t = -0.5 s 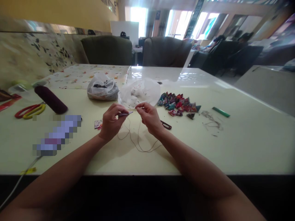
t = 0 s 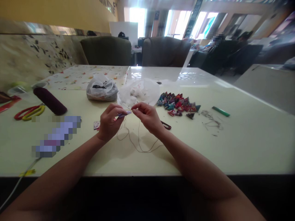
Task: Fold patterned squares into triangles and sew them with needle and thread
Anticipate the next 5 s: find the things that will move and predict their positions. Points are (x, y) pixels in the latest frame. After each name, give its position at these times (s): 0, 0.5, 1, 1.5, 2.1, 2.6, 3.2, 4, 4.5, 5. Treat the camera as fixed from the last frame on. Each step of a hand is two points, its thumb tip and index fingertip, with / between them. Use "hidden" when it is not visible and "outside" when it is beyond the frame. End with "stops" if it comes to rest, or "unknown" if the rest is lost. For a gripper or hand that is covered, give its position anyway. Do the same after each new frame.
folded purple patterned fabric square: (124, 114) (123, 116) (123, 116) (127, 119) (128, 117) (129, 119) (128, 118) (126, 121) stops
left hand: (126, 113)/(127, 114) (127, 115)/(127, 116) (129, 115)/(126, 115) (130, 117)/(126, 115) (129, 115)/(124, 114) (130, 116)/(126, 114) (130, 114)/(130, 113) (131, 117)/(130, 116) stops
right hand: (132, 110)/(133, 111) (129, 115)/(130, 117) (133, 112)/(134, 115) (131, 115)/(130, 118) (134, 111)/(134, 114) (131, 112)/(131, 113) (133, 110)/(134, 113) (129, 116)/(129, 116) stops

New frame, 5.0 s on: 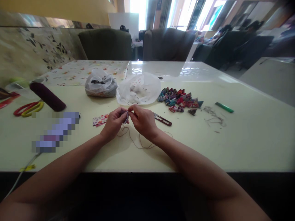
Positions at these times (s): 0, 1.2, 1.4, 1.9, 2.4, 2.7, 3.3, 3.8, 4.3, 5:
right hand: (129, 112)/(129, 114) (131, 112)/(134, 113) (131, 111)/(134, 112) (131, 111)/(134, 112) (131, 111)/(132, 112) (131, 109)/(132, 112) (134, 108)/(133, 110) (133, 109)/(133, 112) (132, 108)/(132, 110) (130, 111)/(130, 112)

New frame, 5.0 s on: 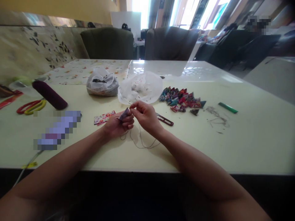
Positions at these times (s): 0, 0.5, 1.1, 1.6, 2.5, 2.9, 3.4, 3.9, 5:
left hand: (130, 114)/(127, 115) (131, 117)/(130, 117) (129, 110)/(126, 115) (129, 109)/(127, 114) (126, 106)/(125, 112) (126, 106)/(126, 113) (127, 107)/(126, 115) stops

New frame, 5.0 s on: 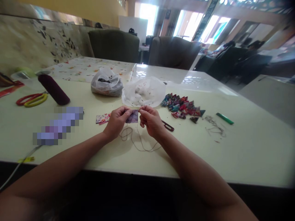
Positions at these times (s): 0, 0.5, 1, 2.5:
folded purple patterned fabric square: (132, 116) (131, 115) (131, 113) (122, 109)
sewing needle with thread: (138, 110) (136, 110) (137, 108) (123, 120)
left hand: (133, 111)/(133, 114) (133, 109)/(132, 112) (135, 111)/(133, 112) (124, 104)/(124, 106)
right hand: (139, 110)/(141, 111) (136, 109)/(138, 112) (138, 106)/(138, 109) (124, 122)/(127, 122)

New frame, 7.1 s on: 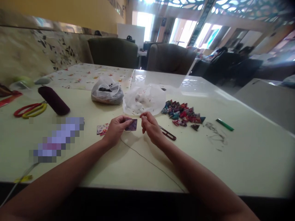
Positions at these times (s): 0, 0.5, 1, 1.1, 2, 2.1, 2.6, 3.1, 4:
sewing needle with thread: (139, 117) (137, 121) (137, 121) (137, 121) (137, 121) (137, 121) (137, 121) (137, 121) (135, 124)
right hand: (141, 117)/(140, 118) (139, 122)/(137, 124) (138, 122)/(137, 123) (139, 122)/(137, 124) (139, 122)/(138, 125) (139, 122)/(139, 126) (139, 122)/(138, 125) (138, 122)/(138, 124) (136, 125)/(137, 125)

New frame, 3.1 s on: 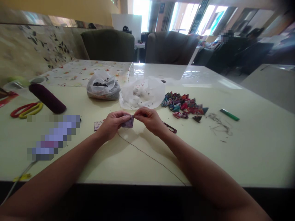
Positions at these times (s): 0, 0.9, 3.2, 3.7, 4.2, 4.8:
folded purple patterned fabric square: (128, 122) (128, 123) (115, 110) (114, 109) (115, 110) (119, 112)
sewing needle with thread: (134, 115) (132, 118) (128, 119) (150, 174) (143, 134) (139, 110)
left hand: (132, 116)/(131, 117) (131, 119)/(131, 120) (115, 105)/(113, 107) (114, 105)/(113, 106) (115, 105)/(114, 107) (124, 113)/(123, 114)
right hand: (135, 116)/(135, 118) (132, 120)/(134, 120) (129, 122)/(132, 121) (154, 186)/(176, 195) unknown

